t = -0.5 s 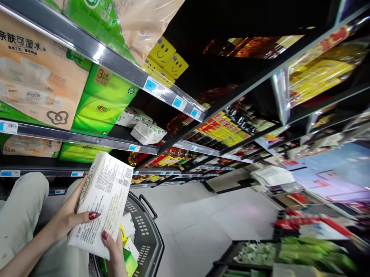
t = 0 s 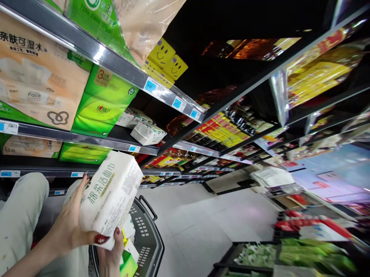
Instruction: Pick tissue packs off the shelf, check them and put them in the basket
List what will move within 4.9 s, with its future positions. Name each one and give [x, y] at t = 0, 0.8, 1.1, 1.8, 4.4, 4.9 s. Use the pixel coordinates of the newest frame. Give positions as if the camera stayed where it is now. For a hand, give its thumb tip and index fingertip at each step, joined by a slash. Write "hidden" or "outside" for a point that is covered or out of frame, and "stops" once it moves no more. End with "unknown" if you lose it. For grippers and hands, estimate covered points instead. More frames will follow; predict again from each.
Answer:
white tissue pack with green leaf print: [111, 199] [121, 210] [121, 218] [146, 210] stops
white tissue pack with green leaf print: [148, 134] [148, 134] [148, 134] [148, 134] [152, 128] [182, 157]
left hand: [102, 231]/[84, 175] [85, 232]/[86, 197] [86, 241]/[91, 207] [76, 192]/[75, 180] unknown
right hand: [114, 226]/[107, 205] [173, 231]/[145, 195] [186, 238]/[144, 203] [138, 212]/[155, 211] [142, 130]/[143, 128] [234, 152]/[227, 162]

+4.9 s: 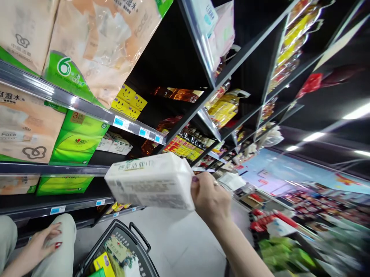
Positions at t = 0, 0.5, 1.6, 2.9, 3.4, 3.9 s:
white tissue pack with green leaf print: [151, 182] [100, 269] [105, 238] [94, 235] [90, 251] [100, 271]
right hand: [184, 176]/[183, 184] [148, 244]/[149, 263] [114, 263]/[103, 242] [143, 252]/[121, 206] [124, 236]/[112, 220] outside/[131, 230]

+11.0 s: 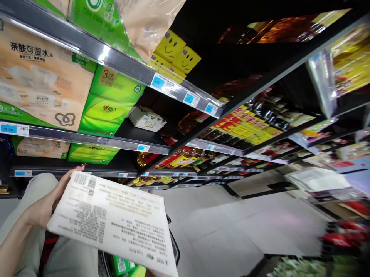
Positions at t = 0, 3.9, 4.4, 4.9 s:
white tissue pack with green leaf print: [147, 119] [137, 229] [127, 211] hidden
left hand: [70, 229]/[77, 166] [83, 214]/[99, 204] [93, 204]/[95, 192] [87, 198]/[95, 176]

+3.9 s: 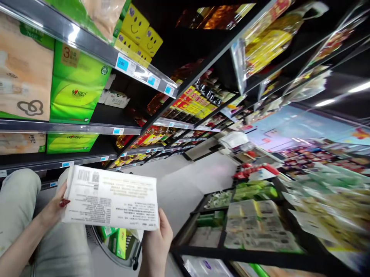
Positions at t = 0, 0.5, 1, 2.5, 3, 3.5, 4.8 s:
white tissue pack with green leaf print: [111, 198] [104, 186] hidden [93, 175] [92, 188] [94, 181] [98, 176]
left hand: [63, 199]/[81, 187] [73, 188]/[77, 178] [65, 184]/[74, 164] [66, 191]/[67, 166] [66, 200]/[68, 169] [67, 196]/[71, 168] [74, 181]/[87, 184]
right hand: [145, 207]/[147, 220] [144, 212]/[135, 202] unknown

